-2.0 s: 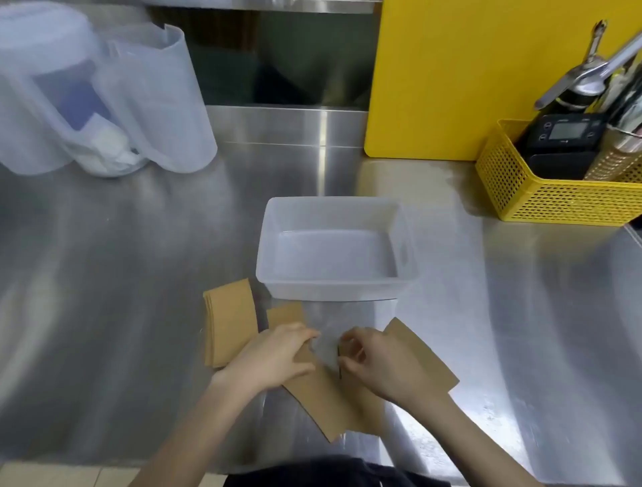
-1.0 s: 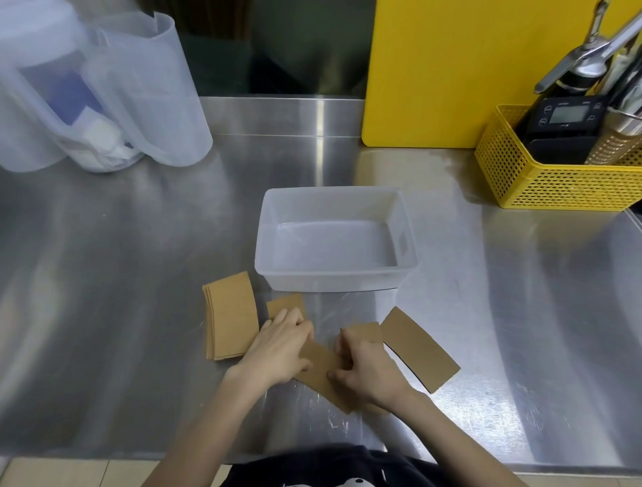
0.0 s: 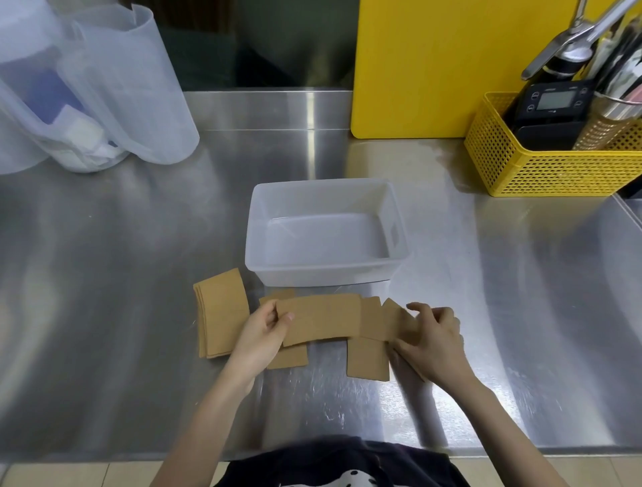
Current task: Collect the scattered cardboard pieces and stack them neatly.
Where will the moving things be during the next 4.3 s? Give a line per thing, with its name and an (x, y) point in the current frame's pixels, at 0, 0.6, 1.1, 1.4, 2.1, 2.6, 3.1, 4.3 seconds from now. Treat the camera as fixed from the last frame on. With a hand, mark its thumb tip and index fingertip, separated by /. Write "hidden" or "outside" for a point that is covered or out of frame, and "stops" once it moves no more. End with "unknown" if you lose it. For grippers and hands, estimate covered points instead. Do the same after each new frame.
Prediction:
brown cardboard sleeve: (319, 318) (319, 321) (313, 323) (297, 325) hidden hidden hidden hidden
brown cardboard sleeve: (403, 326) (408, 316) (359, 308) (330, 323) (318, 322) (300, 309) (297, 308) hidden
brown cardboard sleeve: (367, 343) (367, 343) (367, 343) (367, 343) (367, 343) (357, 334) (368, 312) (309, 316)
left hand: (292, 313)/(289, 299) (292, 313)/(301, 308) (290, 312)/(303, 308) (294, 309)/(308, 303) (297, 315)/(305, 308) (275, 306)/(280, 297) (272, 303)/(280, 298) (288, 305)/(291, 296)
right hand: (390, 340)/(406, 307) (412, 335)/(423, 302) (359, 333)/(362, 283) (335, 346)/(330, 295) (341, 329)/(346, 291) (348, 345)/(381, 323) (399, 317)/(389, 294) (335, 304)/(333, 288)

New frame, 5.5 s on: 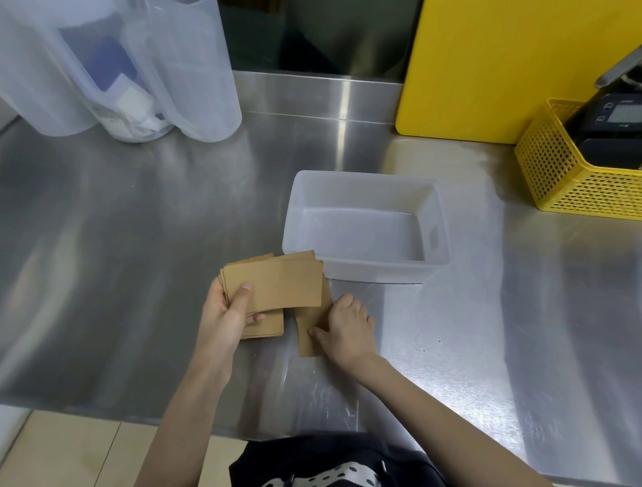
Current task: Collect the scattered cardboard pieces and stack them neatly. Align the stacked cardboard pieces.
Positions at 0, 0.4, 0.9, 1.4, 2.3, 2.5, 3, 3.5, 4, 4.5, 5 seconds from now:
brown cardboard sleeve: (274, 284) (282, 282) (313, 289) hidden hidden hidden hidden hidden hidden hidden hidden
brown cardboard sleeve: (313, 319) (361, 327) (434, 312) (404, 306) (407, 311) (399, 326) (387, 331) (386, 329) (388, 313) (291, 282) (238, 265)
left hand: (246, 279)/(247, 266) (256, 277)/(257, 262) (288, 282)/(296, 277) (317, 286)/(329, 275) (345, 301)/(352, 292) (345, 316)/(348, 307) (341, 332)/(344, 309) (337, 327)/(339, 314) (333, 302)/(330, 286) (274, 272)/(274, 256) (247, 257)/(248, 243)
right hand: (313, 325)/(335, 307) (368, 319)/(372, 302) (425, 293)/(416, 284) (393, 284)/(408, 307) (392, 311)/(408, 301) (390, 325)/(405, 312) (394, 338)/(391, 309) (394, 338)/(388, 320) (390, 321)/(388, 306) (324, 299)/(324, 287) (281, 293)/(289, 302)

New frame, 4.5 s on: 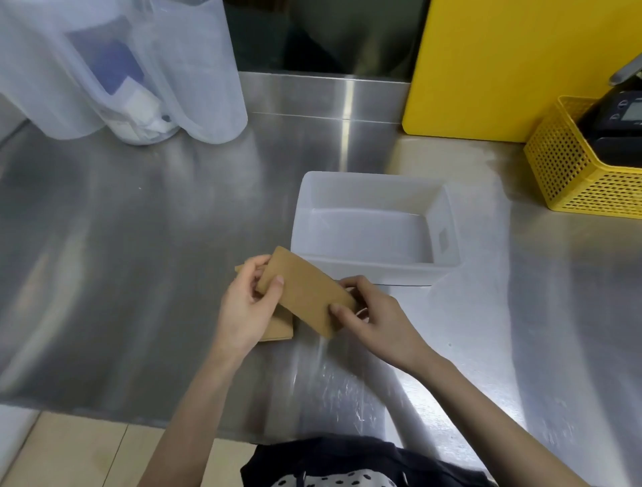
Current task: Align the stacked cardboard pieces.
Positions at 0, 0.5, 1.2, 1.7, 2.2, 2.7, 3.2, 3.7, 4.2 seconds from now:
brown cardboard sleeve: (306, 291) (268, 290) (265, 294) hidden hidden hidden hidden hidden hidden
stack of brown cardboard sleeves: (271, 316) (271, 316) (271, 316) (258, 291) (259, 305) (264, 324) (352, 302) (367, 309) (363, 307)
left hand: (282, 275)/(283, 259) (255, 260)/(256, 246) (256, 262)/(247, 246) (253, 277)/(236, 270) (257, 294)/(255, 283) (265, 327)/(245, 287) (347, 330)/(329, 273) (366, 342)/(342, 280) (364, 333)/(347, 285)
right hand: (333, 303)/(333, 291) (289, 296)/(297, 305) (280, 298)/(291, 295) (267, 293)/(272, 281) (270, 308)/(273, 290) (276, 339)/(280, 298) (353, 333)/(358, 288) (366, 348)/(380, 288) (363, 338)/(381, 283)

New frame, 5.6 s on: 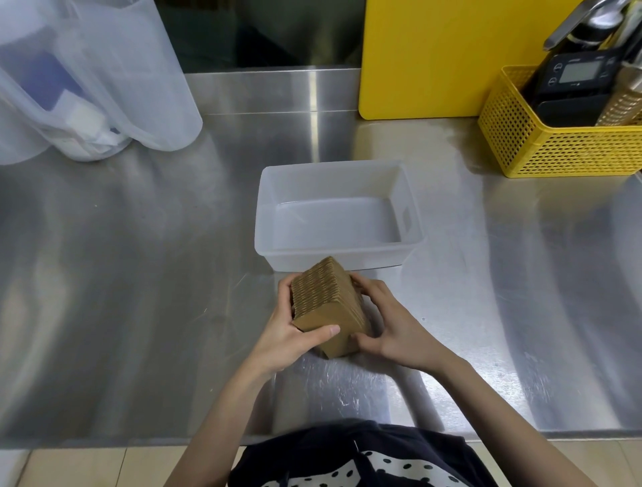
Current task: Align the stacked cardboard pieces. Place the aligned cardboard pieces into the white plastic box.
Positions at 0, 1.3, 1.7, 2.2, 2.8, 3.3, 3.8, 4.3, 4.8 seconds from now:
stack of brown cardboard sleeves: (329, 305) (341, 313) (343, 316) (344, 316) (342, 313) (343, 313) (334, 252) (311, 197) (309, 202)
left hand: (334, 329)/(316, 283) (326, 338)/(298, 275) (328, 342)/(301, 278) (318, 335)/(306, 287) (319, 332)/(308, 285) (317, 328)/(310, 282) (302, 243)/(301, 215) (286, 173)/(296, 164) (302, 174)/(307, 168)
right hand: (351, 336)/(345, 272) (361, 336)/(367, 267) (361, 343)/(372, 269) (363, 344)/(369, 273) (372, 335)/(367, 286) (370, 334)/(368, 288) (357, 267)/(359, 231) (327, 206)/(338, 202) (318, 214)/(326, 220)

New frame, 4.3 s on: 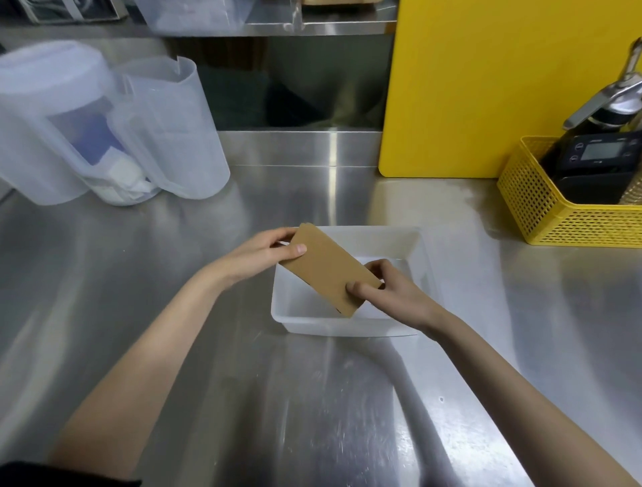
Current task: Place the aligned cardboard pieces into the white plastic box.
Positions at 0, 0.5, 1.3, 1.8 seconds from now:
stack of brown cardboard sleeves: (330, 269) (327, 267) (309, 282) (305, 286)
left hand: (308, 246)/(317, 235) (322, 240)/(327, 232) (318, 258)/(306, 262) (311, 264)/(302, 266)
right hand: (346, 281)/(356, 273) (336, 282)/(343, 285) (310, 298)/(320, 310) (306, 296)/(318, 309)

